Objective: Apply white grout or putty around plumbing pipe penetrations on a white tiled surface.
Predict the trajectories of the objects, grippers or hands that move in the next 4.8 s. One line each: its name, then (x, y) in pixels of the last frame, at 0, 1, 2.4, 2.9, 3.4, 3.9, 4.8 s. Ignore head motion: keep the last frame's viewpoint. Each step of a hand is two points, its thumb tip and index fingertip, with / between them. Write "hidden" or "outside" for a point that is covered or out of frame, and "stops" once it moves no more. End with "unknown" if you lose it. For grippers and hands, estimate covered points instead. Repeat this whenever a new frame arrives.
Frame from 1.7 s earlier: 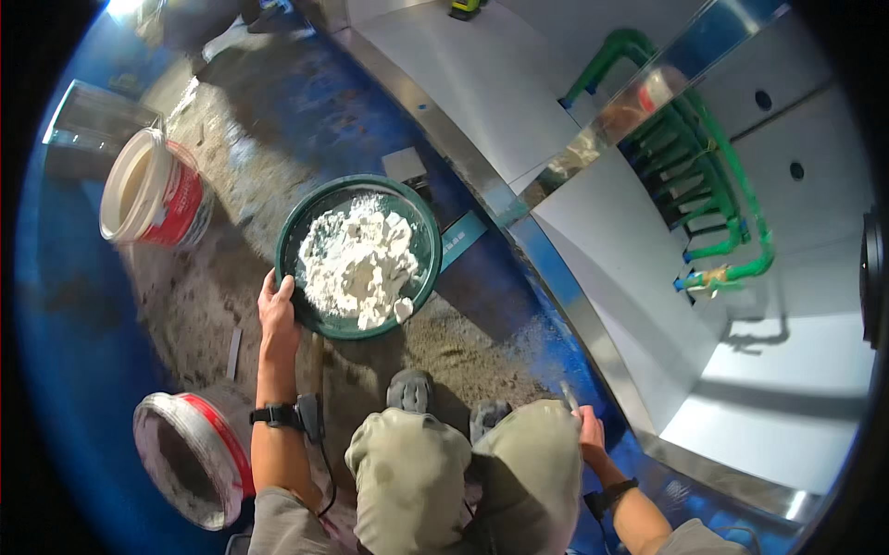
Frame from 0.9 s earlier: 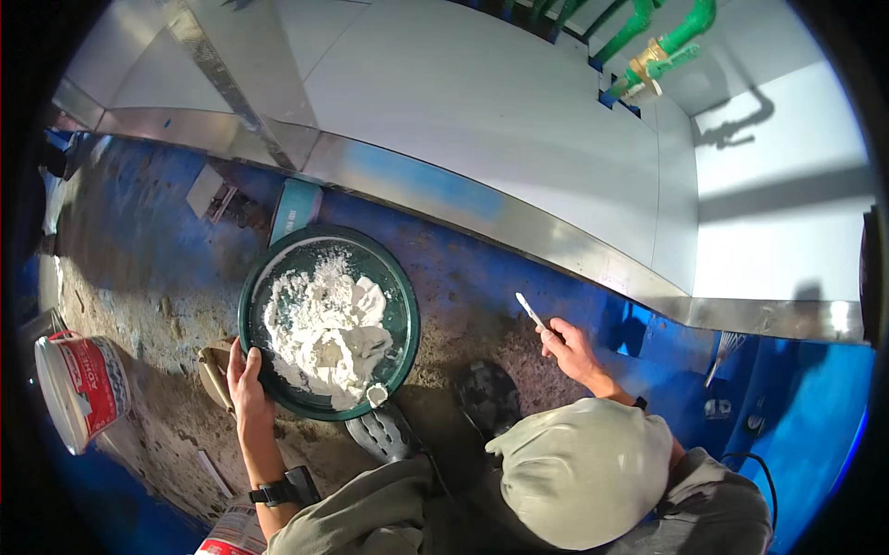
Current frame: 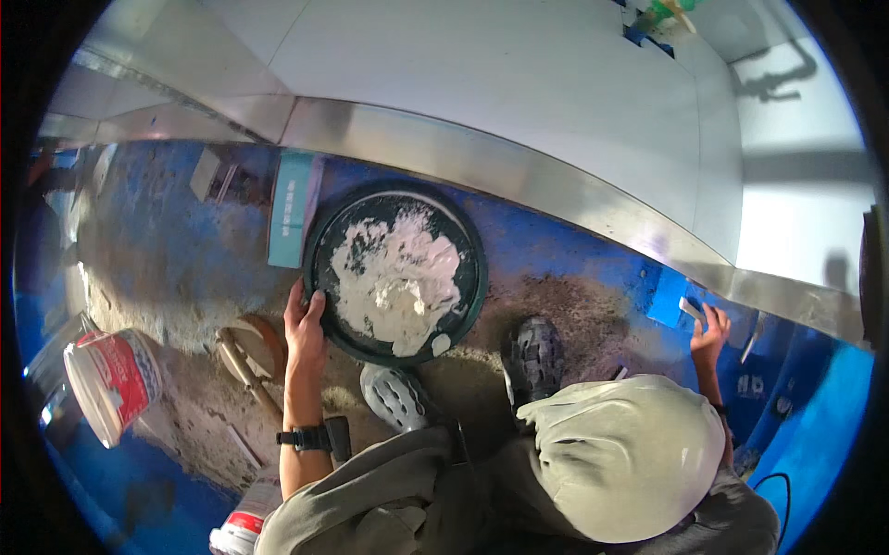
left hand: (319, 292)/(310, 274) (324, 301)/(316, 287) (276, 288)/(275, 288) (260, 295)/(261, 296) (257, 295)/(258, 296) (255, 304)/(257, 303) (206, 244)/(192, 244)
right hand: (696, 321)/(700, 306) (480, 349)/(450, 339) outside outside outside outside outside

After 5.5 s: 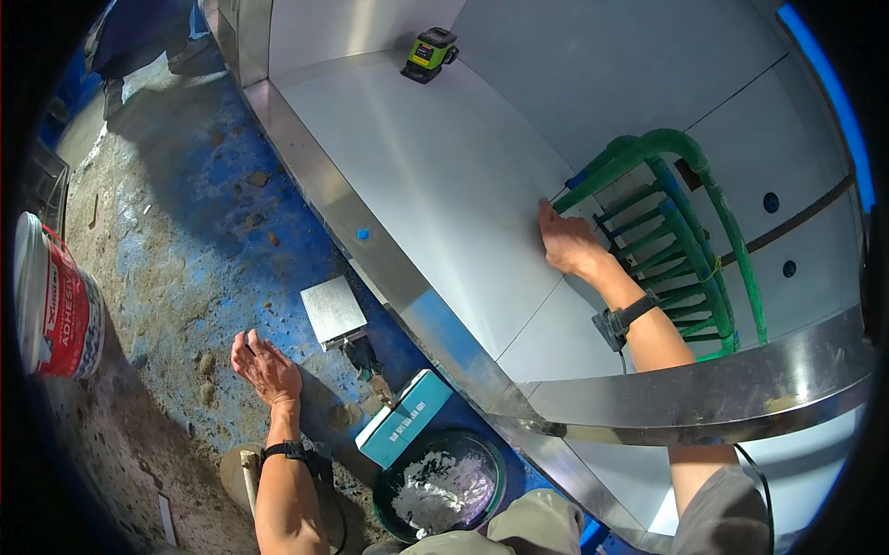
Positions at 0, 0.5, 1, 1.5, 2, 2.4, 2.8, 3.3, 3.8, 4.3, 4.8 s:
small lump of white putty: hidden hidden hidden hidden (454, 512) (531, 543) (611, 306) (540, 207) (540, 209) (536, 211) hidden
left hand: (263, 345)/(250, 331) (267, 355)/(251, 337) (260, 333)/(243, 321) (263, 327)/(245, 316) (262, 329)/(245, 318) (265, 337)/(249, 324) (264, 342)/(249, 330) stops
right hand: (556, 239)/(547, 205) (553, 239)/(544, 226) (648, 416)/(641, 420) (467, 514)/(469, 499) (457, 514)/(459, 505) (542, 539)/(541, 533) (628, 329)/(628, 317) (556, 240)/(544, 205) (555, 219)/(549, 207) (560, 236)/(551, 222) (570, 238)/(553, 224)

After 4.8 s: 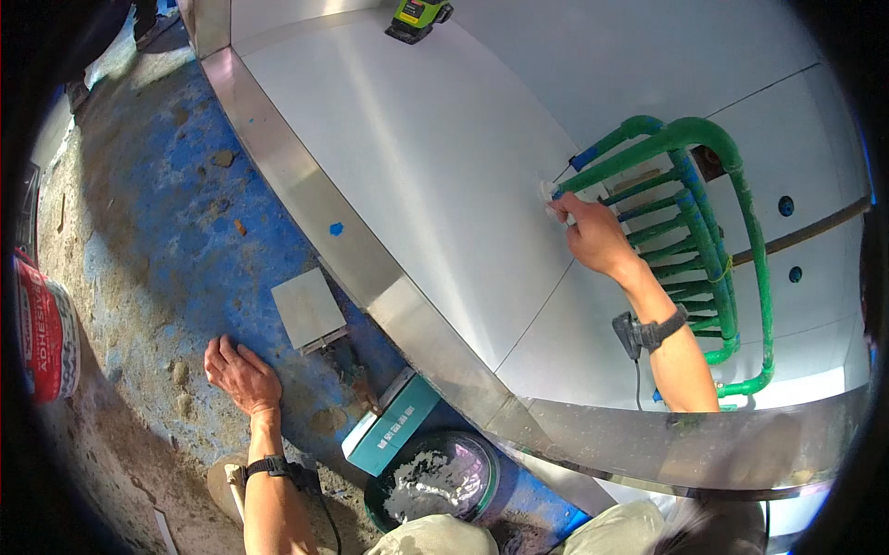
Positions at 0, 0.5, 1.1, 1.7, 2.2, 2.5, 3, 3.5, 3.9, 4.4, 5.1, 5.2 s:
right hand: (580, 223)/(562, 206) (585, 242)/(571, 221) (584, 242)/(567, 215) (566, 230)/(562, 225) (575, 233)/(570, 229) (586, 231)/(582, 221) (577, 218)/(571, 216) (583, 202)/(575, 199) (530, 186)/(540, 199) (559, 166)/(561, 177) (547, 207)/(542, 191) (557, 223)/(550, 201)

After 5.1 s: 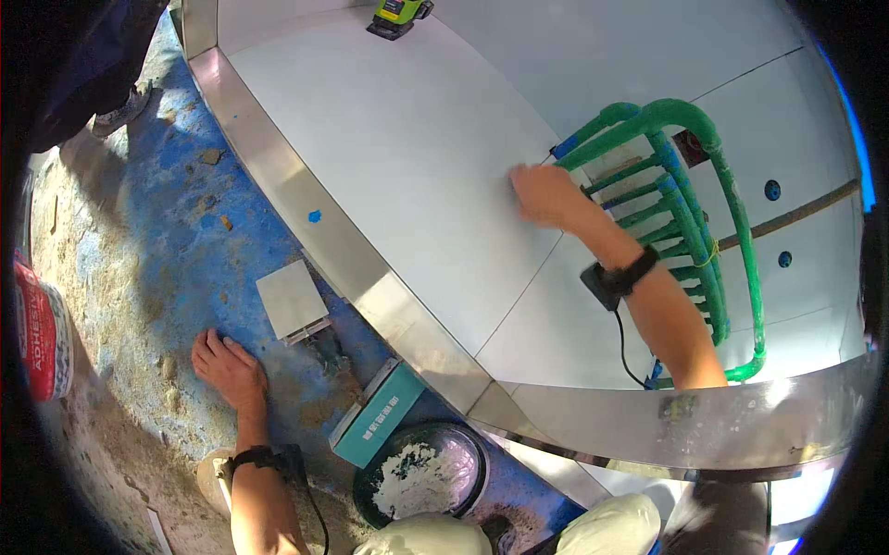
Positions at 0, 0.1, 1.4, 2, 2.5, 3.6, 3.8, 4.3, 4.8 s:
right hand: (527, 196)/(522, 182) (537, 212)/(530, 191) (578, 234)/(566, 208) (568, 257)/(549, 211) (576, 249)/(557, 205) (580, 242)/(565, 205) (573, 253)/(556, 211) (553, 251)/(533, 209) (550, 230)/(536, 189)

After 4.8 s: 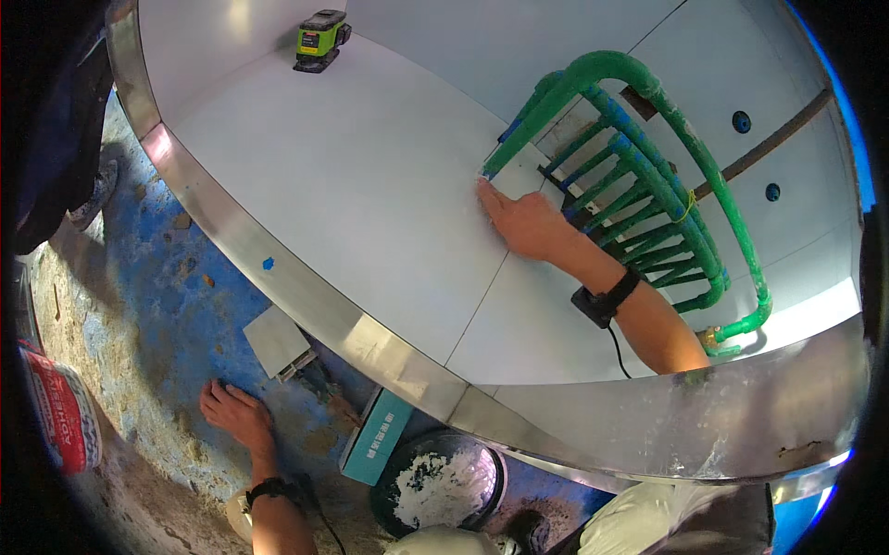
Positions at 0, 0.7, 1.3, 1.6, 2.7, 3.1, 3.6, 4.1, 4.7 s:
left hand: (226, 384)/(214, 379) (227, 384)/(214, 380) (228, 382)/(214, 377) (225, 383)/(213, 379) (222, 379)/(202, 373) (224, 363)/(209, 362) (218, 372)/(204, 368) (213, 371)/(199, 368) (216, 378)/(206, 375)
right hand: (511, 219)/(487, 182) (547, 239)/(522, 201) (553, 239)/(527, 197) (548, 252)/(522, 213) (579, 511)/(566, 501) (499, 516)/(484, 505) (463, 510)/(458, 501) (493, 535)/(478, 527) (535, 238)/(523, 223)

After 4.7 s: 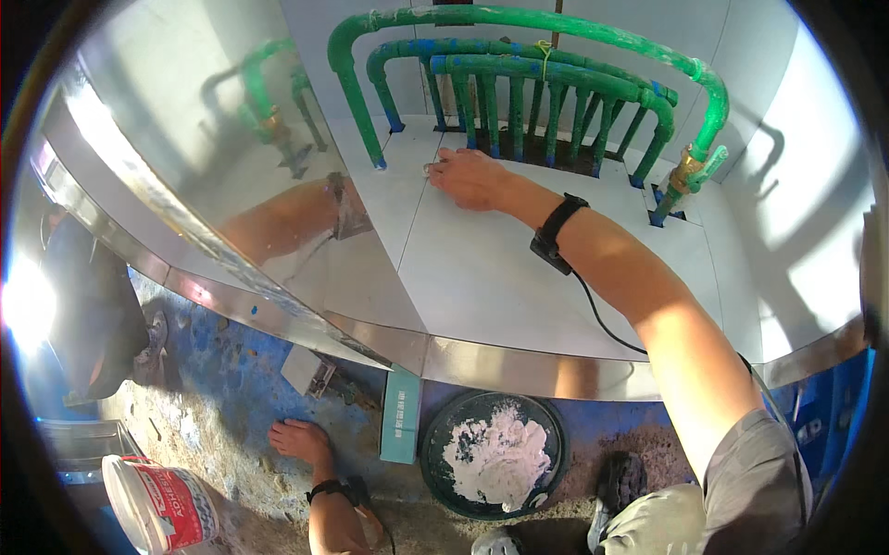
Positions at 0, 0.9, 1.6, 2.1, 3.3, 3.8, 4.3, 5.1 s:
right hand: (458, 185)/(443, 180) (461, 172)/(462, 172) (441, 218)/(441, 219) (437, 253)/(441, 256) (462, 305)/(424, 315) (470, 308)/(452, 304) (476, 245)/(476, 237) (483, 150)/(484, 145)

